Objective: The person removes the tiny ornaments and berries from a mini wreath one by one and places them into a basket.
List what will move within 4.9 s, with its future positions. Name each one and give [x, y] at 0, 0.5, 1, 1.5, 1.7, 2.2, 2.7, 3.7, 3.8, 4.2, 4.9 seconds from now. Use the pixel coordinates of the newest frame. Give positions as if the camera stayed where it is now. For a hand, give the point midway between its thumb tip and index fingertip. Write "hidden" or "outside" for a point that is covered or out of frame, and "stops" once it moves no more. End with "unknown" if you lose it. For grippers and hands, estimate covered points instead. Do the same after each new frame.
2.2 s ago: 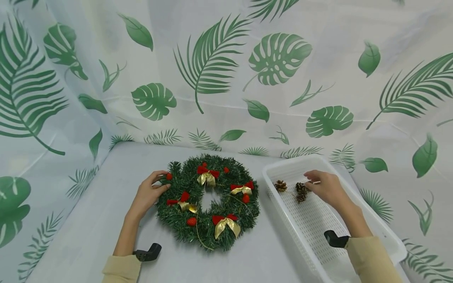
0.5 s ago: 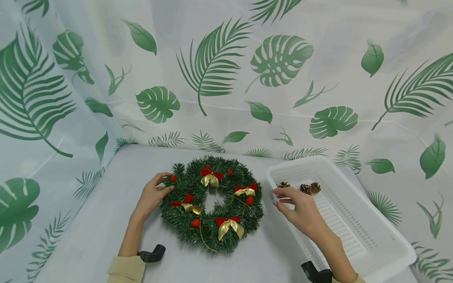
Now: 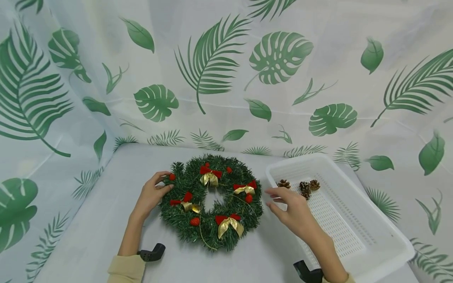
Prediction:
small red berry ornament: [248, 198] [248, 198] [248, 198] [249, 198] [249, 198] [248, 198] [249, 199] [257, 193] [259, 193] [264, 190] [281, 183]
right hand: [273, 199] [265, 201] [258, 198] [254, 198] [254, 198] [254, 198] [254, 199] [263, 195] [264, 194] [269, 192] [286, 185]

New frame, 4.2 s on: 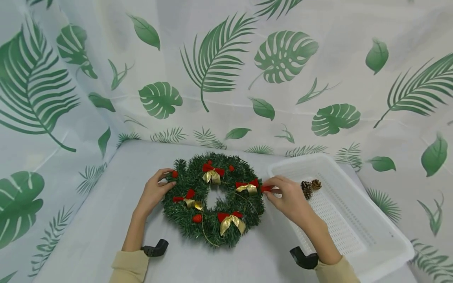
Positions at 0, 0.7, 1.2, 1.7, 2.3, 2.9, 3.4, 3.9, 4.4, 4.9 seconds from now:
small red berry ornament: [267, 189] [283, 182] [288, 182] [290, 188] [289, 193] [290, 193] [290, 196] hidden hidden hidden
right hand: [271, 190] [289, 184] [294, 182] [295, 191] [293, 195] [292, 197] [292, 199] [292, 197] [292, 190] [292, 183]

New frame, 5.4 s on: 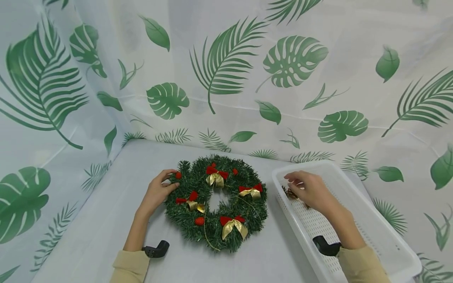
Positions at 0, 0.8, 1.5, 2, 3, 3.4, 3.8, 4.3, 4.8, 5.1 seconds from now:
right hand: [294, 181] [270, 174] [253, 173] [243, 172] [241, 171] [243, 171] [244, 171] [246, 171] stops

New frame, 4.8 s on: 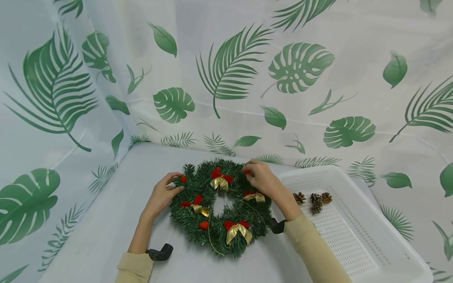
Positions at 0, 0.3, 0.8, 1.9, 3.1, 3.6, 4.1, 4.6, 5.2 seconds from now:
small red berry ornament: [247, 171] [248, 172] [250, 171] [274, 173] [304, 193] [307, 206] [304, 211] stops
right hand: [251, 174] [252, 174] [255, 174] [278, 175] [307, 195] [311, 209] [307, 215] stops

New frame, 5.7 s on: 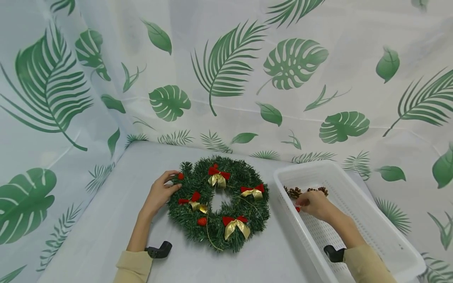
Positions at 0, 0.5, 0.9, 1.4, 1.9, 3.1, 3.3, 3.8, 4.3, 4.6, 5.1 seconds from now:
right hand: [305, 207] [304, 201] [302, 199] [301, 196] [296, 197] [266, 203] [259, 203] [239, 204] [220, 211] [211, 214] [205, 221]

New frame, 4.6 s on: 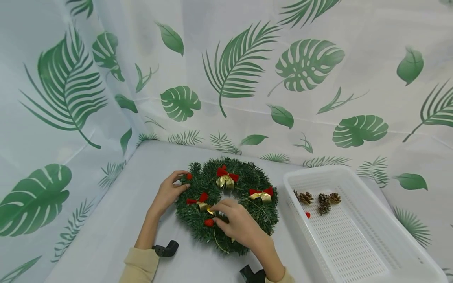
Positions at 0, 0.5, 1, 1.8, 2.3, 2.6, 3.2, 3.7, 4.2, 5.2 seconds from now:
small red berry ornament: [209, 222] [209, 221] [209, 222] [211, 217] [223, 210] [236, 206] [256, 205] [271, 208] [293, 205] [313, 195]
right hand: [219, 216] [212, 222] [212, 223] [215, 218] [227, 212] [240, 206] [260, 206] [274, 211] [297, 208] [319, 197]

